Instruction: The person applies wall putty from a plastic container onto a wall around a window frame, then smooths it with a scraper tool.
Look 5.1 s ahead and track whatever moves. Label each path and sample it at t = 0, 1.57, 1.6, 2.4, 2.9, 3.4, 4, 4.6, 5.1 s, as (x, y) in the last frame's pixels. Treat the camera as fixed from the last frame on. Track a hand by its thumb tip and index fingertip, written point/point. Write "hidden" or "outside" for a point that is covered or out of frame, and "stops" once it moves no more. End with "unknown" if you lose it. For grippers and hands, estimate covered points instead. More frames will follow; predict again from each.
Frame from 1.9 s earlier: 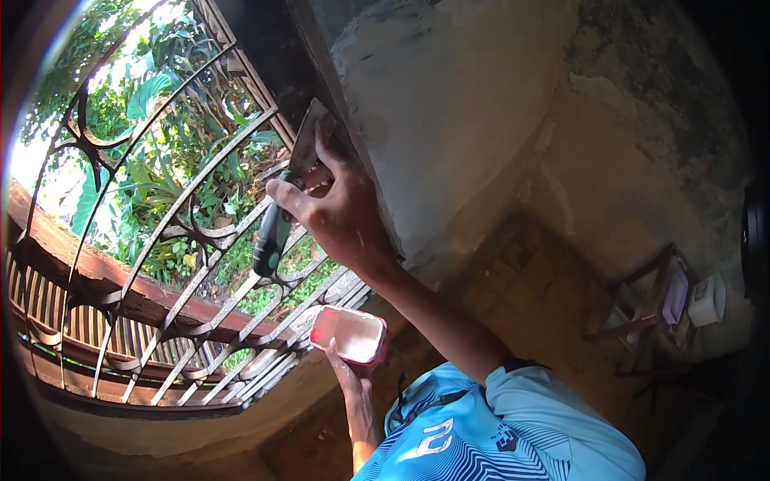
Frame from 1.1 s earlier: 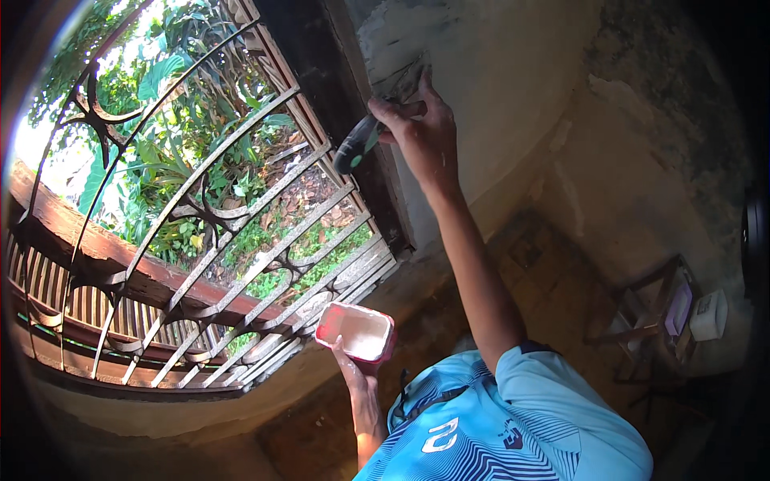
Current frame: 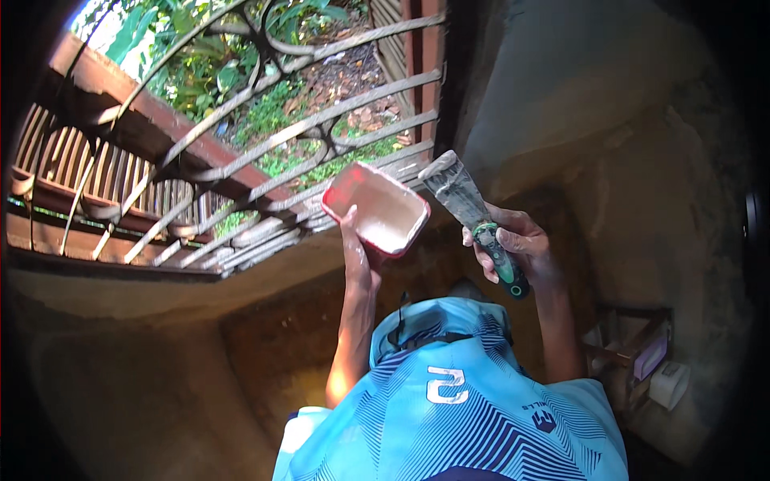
red plastic putty container: (375, 209) (397, 218) (398, 217) (409, 229) (379, 242) (380, 246) (379, 248) stops
putty scraper with green and black handle: (480, 226) (448, 220) (451, 225) (492, 198) (544, 100) (472, 21) (471, 18) (421, 58) (399, 55)
left hand: (350, 210)/(368, 200) (371, 214)/(387, 211) (373, 214)/(389, 211) (386, 220)/(404, 216) (358, 237)/(372, 228) (361, 240)/(372, 231) (358, 240)/(372, 232) (361, 243)/(375, 233) (365, 247)/(377, 237)
right hand: (501, 234)/(465, 205) (477, 238)/(447, 215) (477, 241)/(444, 220) (506, 213)/(486, 190) (541, 103)/(552, 66) (469, 3)/outside outside (417, 52)/(441, 37) (387, 52)/(451, 27)

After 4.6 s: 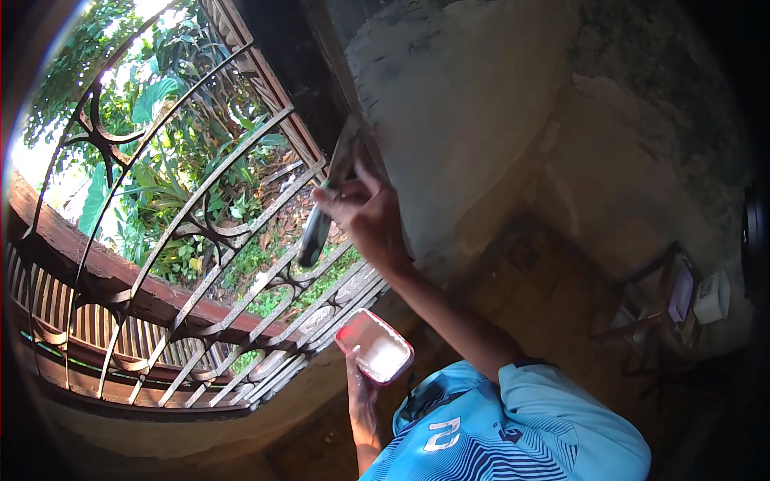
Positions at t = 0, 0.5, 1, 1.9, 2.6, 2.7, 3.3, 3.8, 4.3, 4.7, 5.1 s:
red plastic putty container: (374, 346) (377, 348) (375, 350) (376, 354) (374, 354) (376, 353) (378, 353) (382, 351) (385, 360) (394, 351) (459, 287)
putty scraper with green and black handle: (330, 192) (312, 199) (316, 216) (317, 209) (403, 141) (431, 108) (415, 110) (355, 155) (339, 147) (412, 260) (535, 289)
left hand: (355, 348)/(366, 335) (359, 351)/(369, 338) (355, 352)/(365, 339) (357, 357)/(365, 344) (355, 356)/(362, 343) (356, 356)/(363, 342) (357, 356)/(365, 343) (363, 356)/(371, 341) (366, 366)/(373, 353) (376, 356)/(381, 344) (453, 293)/(449, 287)
right hand: (323, 191)/(340, 165) (301, 203)/(342, 154) (305, 218)/(349, 166) (305, 205)/(352, 163) (405, 121)/(412, 110) (429, 100)/(433, 91) (407, 95)/(412, 92) (336, 154)/(359, 128) (330, 138)/(386, 108) (413, 242)/(389, 233) (544, 299)/(529, 281)

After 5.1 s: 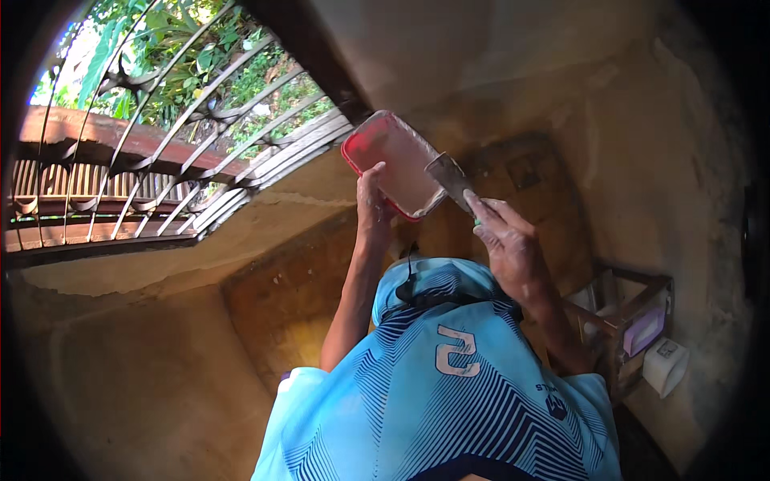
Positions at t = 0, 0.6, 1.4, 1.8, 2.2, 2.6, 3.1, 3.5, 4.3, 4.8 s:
red plastic putty container: (396, 165) (551, 177) (600, 157) (603, 123) (600, 91) (586, 99) (568, 113) (564, 109) (570, 105) (568, 100)
putty scraper with green and black handle: (473, 209) (630, 220) (628, 160) (637, 122) (639, 101) (668, 78) (643, 66) (617, 73) (618, 68) (627, 69)
left hand: (380, 169)/(389, 161) (548, 175)/(522, 179) (604, 156)/(581, 144) (614, 123)/(588, 122) (597, 80)/(592, 95) (580, 86)/(578, 91) (561, 102)/(557, 103) (557, 94)/(551, 95) (567, 90)/(554, 94) (565, 85)/(552, 89)
right hand: (480, 228)/(469, 195) (642, 233)/(632, 210) (623, 160)/(617, 157) (639, 122)/(631, 130) (648, 94)/(631, 98) (681, 89)/(660, 71) (649, 73)/(640, 61) (617, 76)/(613, 70) (623, 73)/(615, 65) (633, 74)/(623, 65)

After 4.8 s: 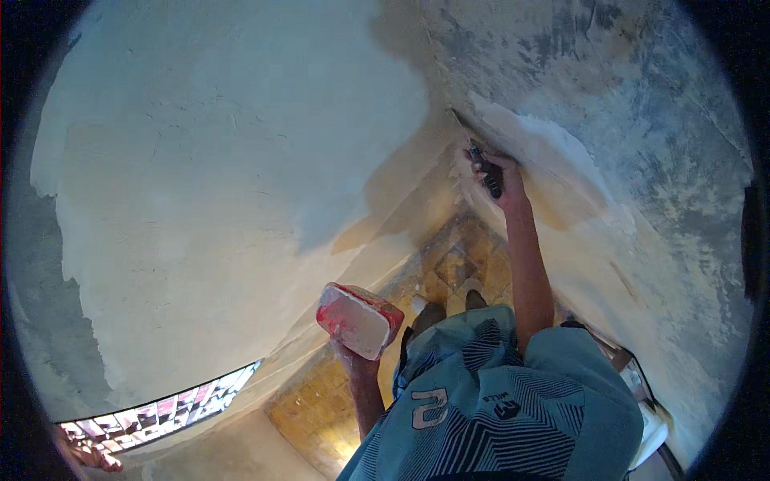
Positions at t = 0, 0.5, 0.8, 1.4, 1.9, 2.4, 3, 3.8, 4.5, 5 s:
red plastic putty container: (359, 321) (357, 325) (356, 328) (358, 331) stops
putty scraper with green and black handle: (476, 152) (491, 162) (485, 166) (478, 159) (471, 164) (469, 167) (464, 163) (466, 173) (467, 155) (456, 191)
left hand: (334, 328)/(347, 308) (331, 334)/(343, 316) (329, 335)/(342, 317) (331, 340)/(345, 321) stops
right hand: (487, 155)/(472, 145) (500, 161)/(489, 154) (493, 166)/(483, 163) (482, 161)/(474, 157) (476, 164)/(470, 162) (471, 166)/(465, 162) (467, 161)/(461, 157) (461, 180)/(459, 176) (466, 163)/(467, 166) (449, 202)/(459, 183)

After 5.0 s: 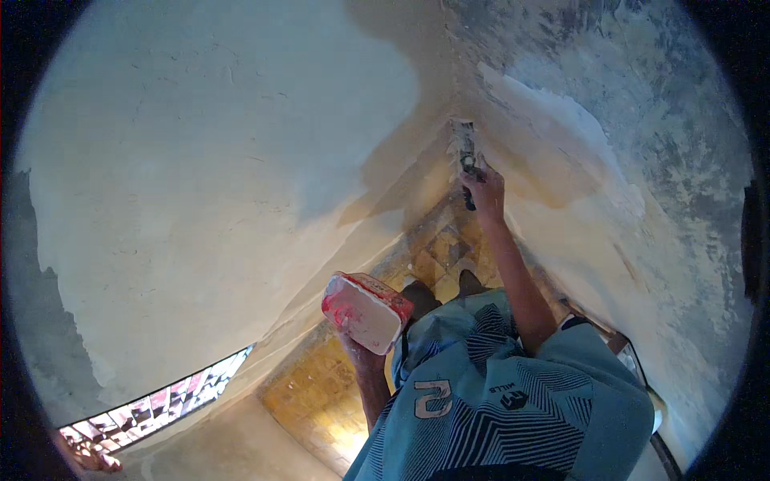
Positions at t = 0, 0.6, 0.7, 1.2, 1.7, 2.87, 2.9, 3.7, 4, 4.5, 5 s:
red plastic putty container: (366, 313) (360, 295) (356, 298) (353, 299) (353, 298) stops
putty scraper with green and black handle: (468, 164) (473, 134) (462, 131) (456, 133) (456, 141) (461, 157) (466, 152) (394, 201) (399, 195) (403, 205) (439, 156)
left hand: (340, 320)/(352, 299) (335, 299)/(352, 280) (331, 300)/(347, 283) (327, 298)/(346, 283) (325, 297)/(346, 283) (327, 292)/(345, 275) (327, 291)/(346, 274) (314, 289)/(335, 277) (318, 288)/(336, 276) (317, 289)/(334, 274) (323, 295)/(340, 280)
right hand: (462, 174)/(470, 156) (466, 143)/(472, 134) (454, 138)/(459, 129) (451, 133)/(451, 139) (445, 141)/(447, 144) (447, 160)/(457, 149) (455, 158)/(463, 148) (384, 210)/(397, 193) (392, 203)/(400, 196) (396, 205)/(406, 194) (431, 161)/(440, 155)

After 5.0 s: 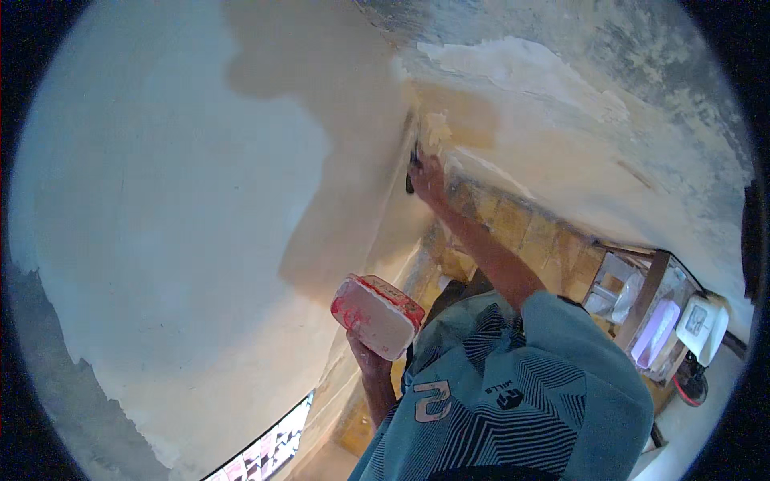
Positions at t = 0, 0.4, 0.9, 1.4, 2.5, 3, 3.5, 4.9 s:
red plastic putty container: (377, 316) (382, 320) (390, 323) (391, 316) (388, 250) (389, 255) (395, 252) (397, 253)
putty scraper with green and black handle: (415, 155) (393, 172) (391, 138) (402, 116) (440, 247) (422, 268) (403, 259) (419, 269)
left hand: (351, 325)/(365, 306) (357, 331)/(369, 309) (368, 338)/(377, 313) (369, 331)/(377, 307) (380, 270)/(372, 255) (369, 271)/(370, 256) (377, 264)/(377, 253) (376, 265)/(378, 255)
right hand: (410, 163)/(416, 154) (386, 180)/(393, 168) (387, 148)/(390, 144) (408, 123)/(403, 118) (468, 251)/(429, 236) (442, 283)/(424, 269) (424, 274)/(427, 260) (439, 269)/(428, 256)

